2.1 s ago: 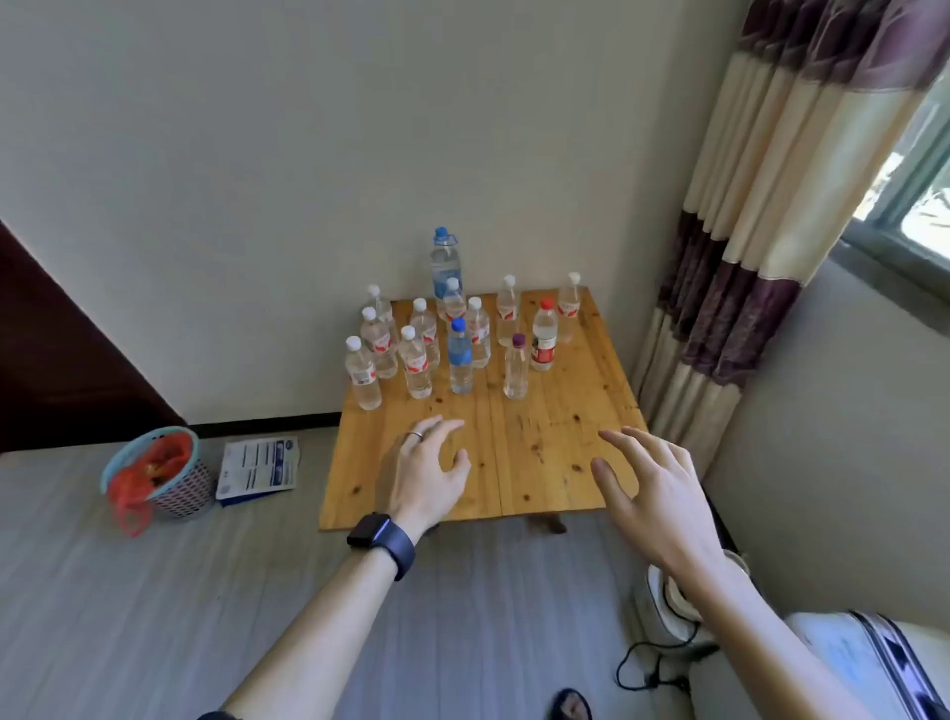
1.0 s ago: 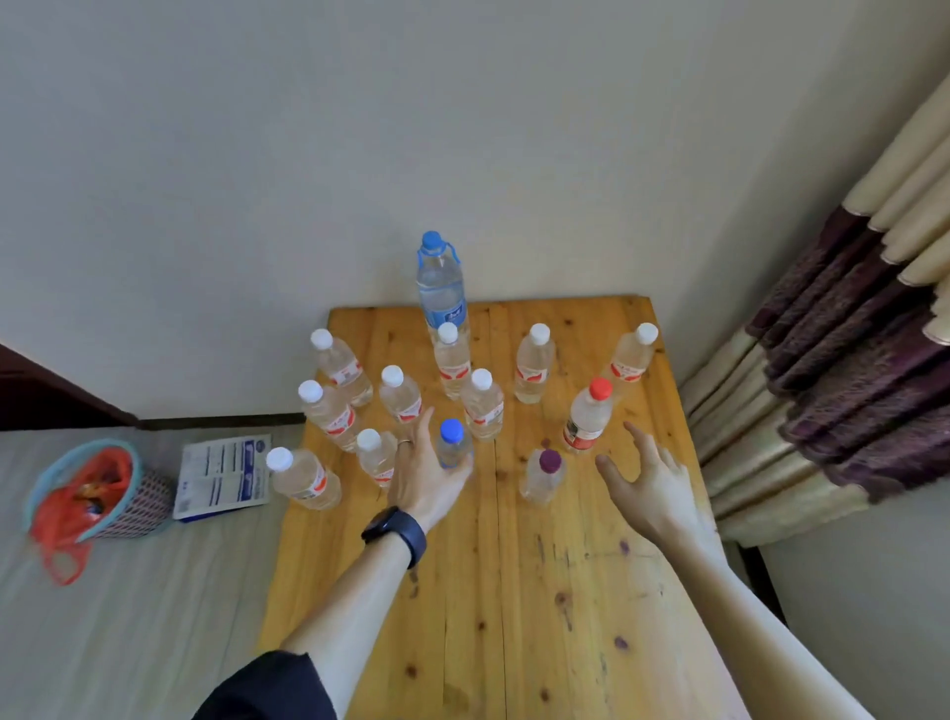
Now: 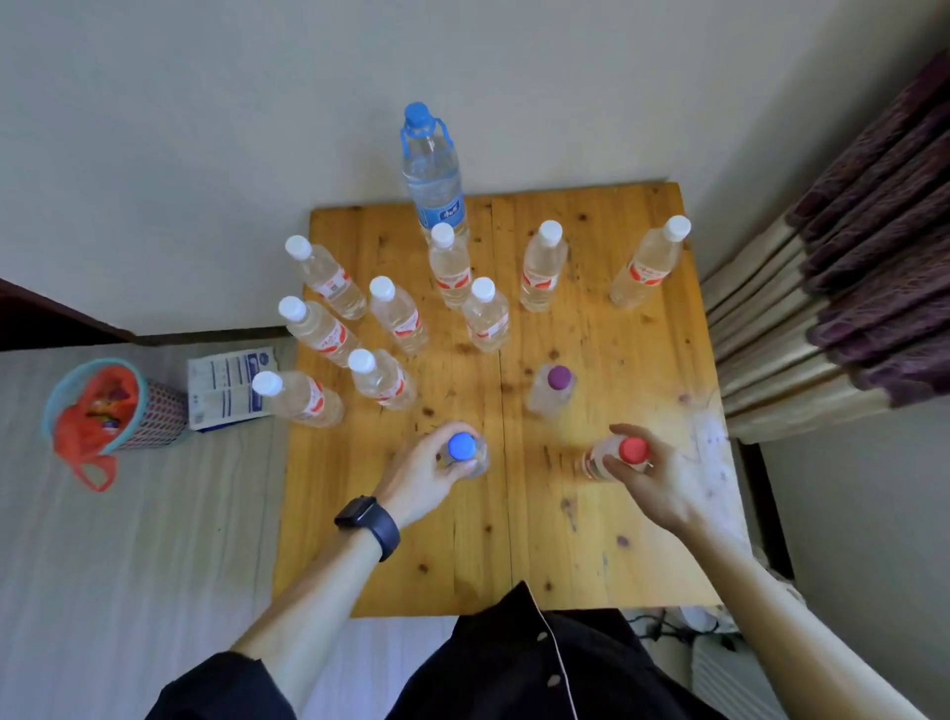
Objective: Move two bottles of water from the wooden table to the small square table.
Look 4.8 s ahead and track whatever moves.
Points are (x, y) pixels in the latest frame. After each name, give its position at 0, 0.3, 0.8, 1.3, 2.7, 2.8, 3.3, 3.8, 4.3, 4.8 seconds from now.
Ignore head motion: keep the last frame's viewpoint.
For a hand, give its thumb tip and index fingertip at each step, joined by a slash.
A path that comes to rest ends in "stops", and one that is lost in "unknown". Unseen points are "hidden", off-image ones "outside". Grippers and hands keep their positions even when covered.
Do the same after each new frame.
small blue-capped water bottle: (466, 453) (481, 494) (482, 493) (485, 486) hidden hidden hidden hidden hidden hidden
red-capped water bottle: (615, 456) (575, 501) (575, 501) (583, 508) hidden hidden hidden hidden hidden hidden
left hand: (476, 461)/(478, 440) (476, 508)/(497, 501) (517, 510)/(491, 449) (515, 509)/(499, 480) unknown
right hand: (604, 461)/(607, 429) (569, 520)/(558, 486) (540, 524)/(563, 465) (555, 515)/(579, 488) unknown

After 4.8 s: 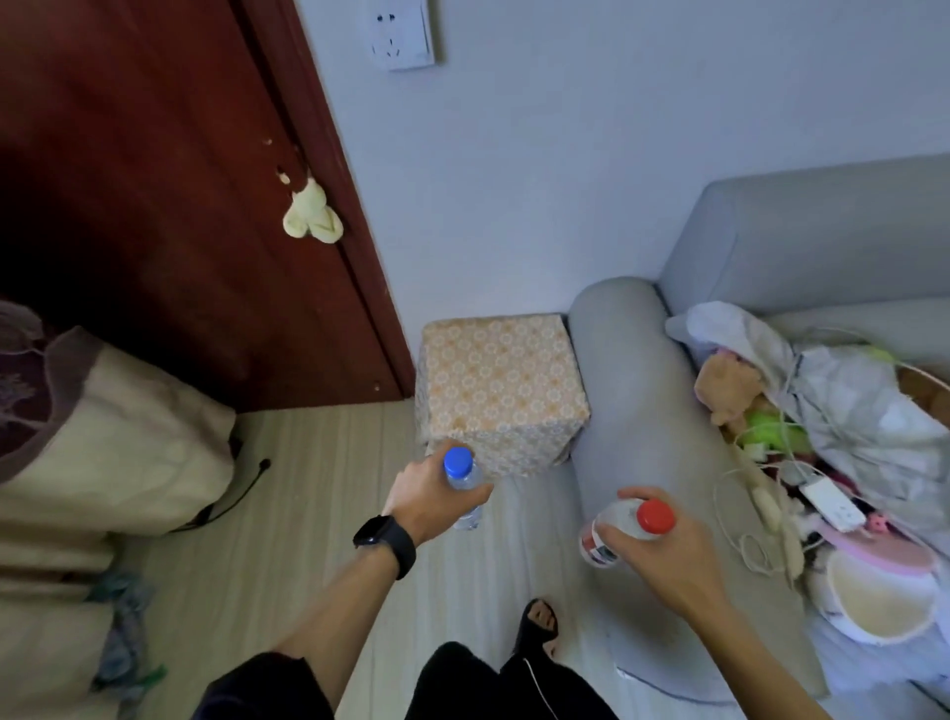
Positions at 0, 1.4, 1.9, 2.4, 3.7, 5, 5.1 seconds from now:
small blue-capped water bottle: (465, 484) (512, 333) (512, 338) (531, 288) (537, 245) hidden hidden
red-capped water bottle: (623, 530) (550, 329) (550, 336) (559, 289) (557, 231) hidden hidden
left hand: (490, 485)/(472, 464) (526, 336)/(515, 324) (526, 342)/(510, 328) (544, 289)/(530, 282) (529, 258)/(508, 237) (222, 524)/(171, 551) (174, 712)/outside
right hand: (601, 537)/(617, 503) (536, 339)/(543, 325) (535, 340)/(552, 330) (544, 293)/(559, 285) (567, 247)/(574, 235) (235, 377)/(210, 378) (166, 509)/(127, 515)

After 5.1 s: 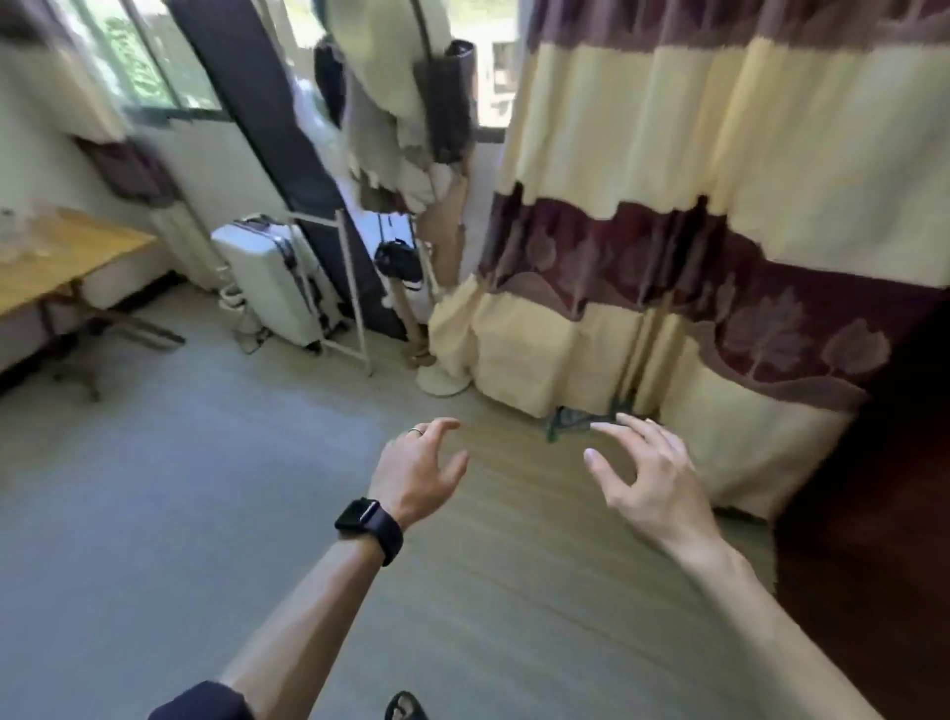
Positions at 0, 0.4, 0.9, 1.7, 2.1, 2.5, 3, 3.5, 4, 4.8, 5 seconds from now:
purple-capped clear bottle: hidden (10, 239) (10, 239) (10, 239) (10, 239) (10, 239) (10, 239) (10, 239) (9, 240) (22, 262) (23, 264)
left hand: (467, 453)/(456, 423) (121, 404)/(105, 386) outside outside outside outside outside outside outside outside outside
right hand: (587, 457)/(593, 433) (209, 358)/(222, 338) (53, 231)/(50, 208) outside outside outside outside outside outside outside outside

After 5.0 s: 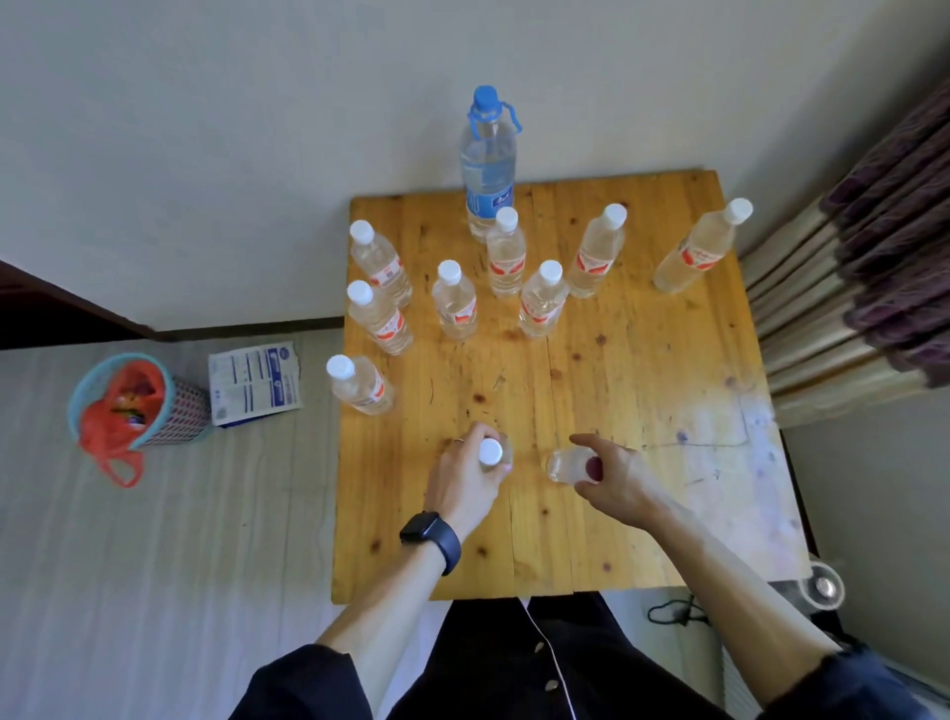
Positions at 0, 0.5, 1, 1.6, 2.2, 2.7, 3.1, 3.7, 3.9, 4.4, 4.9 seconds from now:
purple-capped clear bottle: (576, 466) (579, 468) (606, 507) outside hidden hidden hidden hidden hidden hidden hidden
white-capped water bottle with red label: (493, 453) (494, 454) (516, 464) outside hidden hidden hidden hidden hidden hidden hidden
left hand: (508, 463)/(496, 449) (529, 463)/(506, 431) (548, 483)/(533, 450) outside unknown
right hand: (582, 487)/(575, 436) (542, 472)/(577, 436) (582, 503)/(617, 492) outside unknown

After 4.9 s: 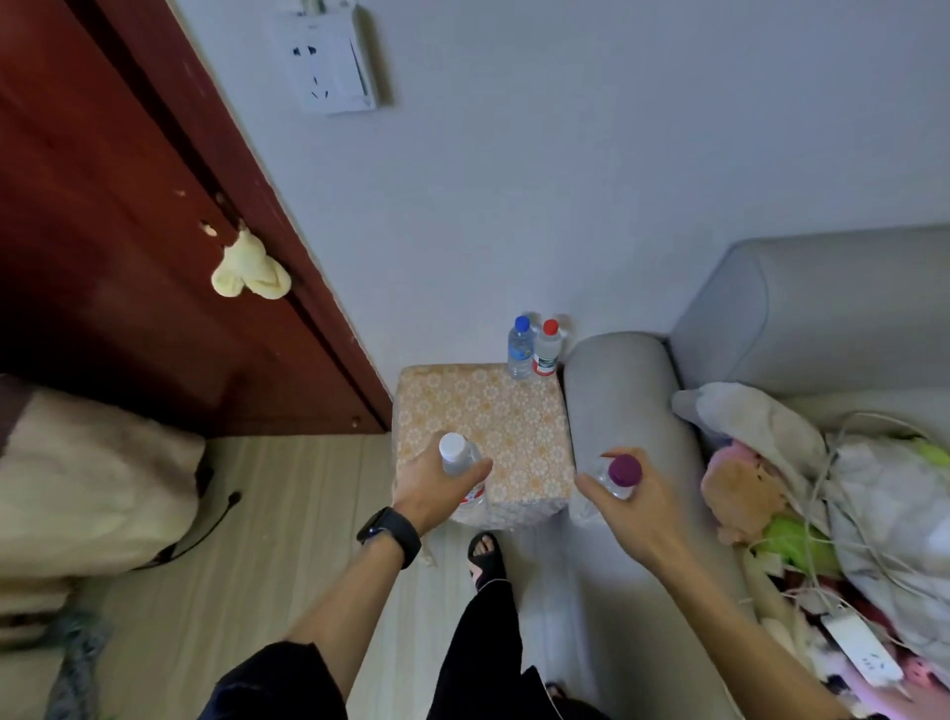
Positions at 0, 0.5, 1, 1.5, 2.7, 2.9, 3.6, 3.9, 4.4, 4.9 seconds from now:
purple-capped clear bottle: (609, 484) (569, 392) (556, 411) (559, 425) (554, 361) (552, 360) (547, 310) hidden hidden hidden
white-capped water bottle with red label: (462, 465) (493, 377) (508, 399) (498, 405) (525, 355) (525, 355) (523, 312) hidden hidden hidden
left hand: (490, 458)/(467, 448) (520, 385)/(492, 373) (526, 415)/(507, 395) (512, 428)/(491, 401) (530, 371)/(513, 352) (530, 374)/(512, 352) (489, 350)/(472, 326) (401, 349)/(383, 329) outside unknown
right hand: (577, 477)/(602, 462) (550, 383)/(566, 375) (540, 407)/(553, 398) (539, 428)/(564, 426) (541, 361)/(552, 362) (541, 362)/(550, 358) (551, 327)/(551, 323) (472, 305)/(469, 300) (177, 544)/(163, 535) unknown

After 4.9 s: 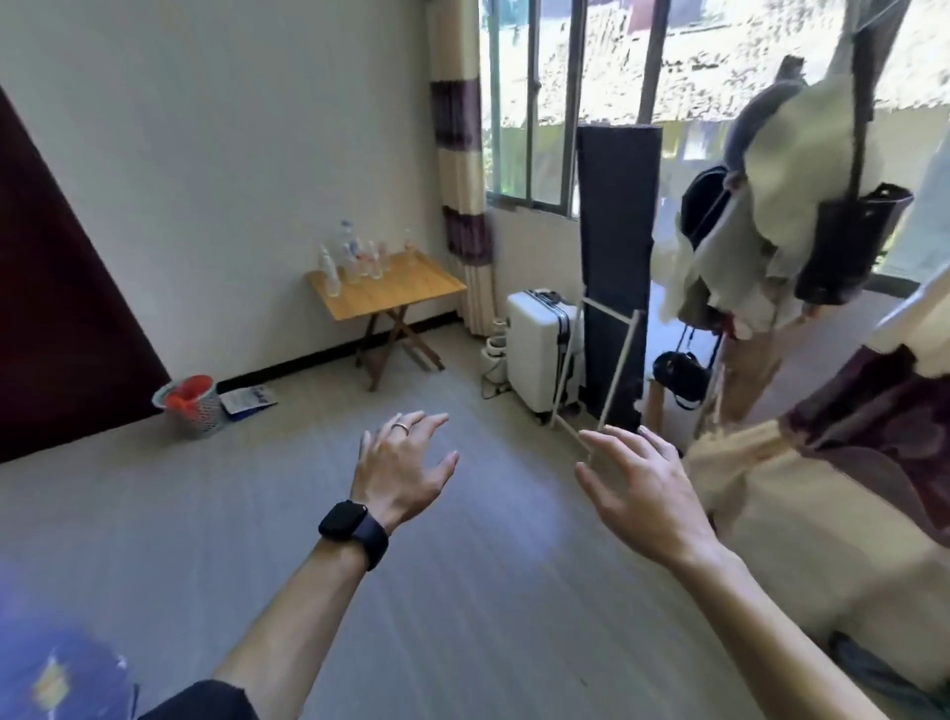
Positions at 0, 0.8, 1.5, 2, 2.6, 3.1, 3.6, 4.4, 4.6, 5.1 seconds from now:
white-capped water bottle with red label: (331, 276) (331, 276) (331, 276) (331, 276) (331, 276) (331, 276) (324, 275) (333, 282) (340, 285) (344, 290)
white-capped water bottle with red label: hidden (346, 264) (346, 264) (346, 264) (346, 264) (346, 264) (346, 264) (355, 264) (361, 272) (363, 276)
left hand: (455, 452)/(443, 416) (361, 262)/(349, 244) (332, 225)/(323, 214) (334, 217)/(328, 210) (330, 229)/(324, 226) (328, 237)/(321, 235) (328, 246)/(312, 252) (335, 256)/(332, 255) (340, 259)/(340, 257) (343, 265)/(344, 258)
right hand: (579, 468)/(583, 433) (444, 246)/(444, 232) (391, 207)/(392, 200) (379, 203)/(380, 198) (363, 215)/(363, 213) (351, 226)/(352, 225) (338, 239)/(340, 233) (346, 247)/(351, 246) (351, 253)/(357, 253) (350, 259)/(360, 257)

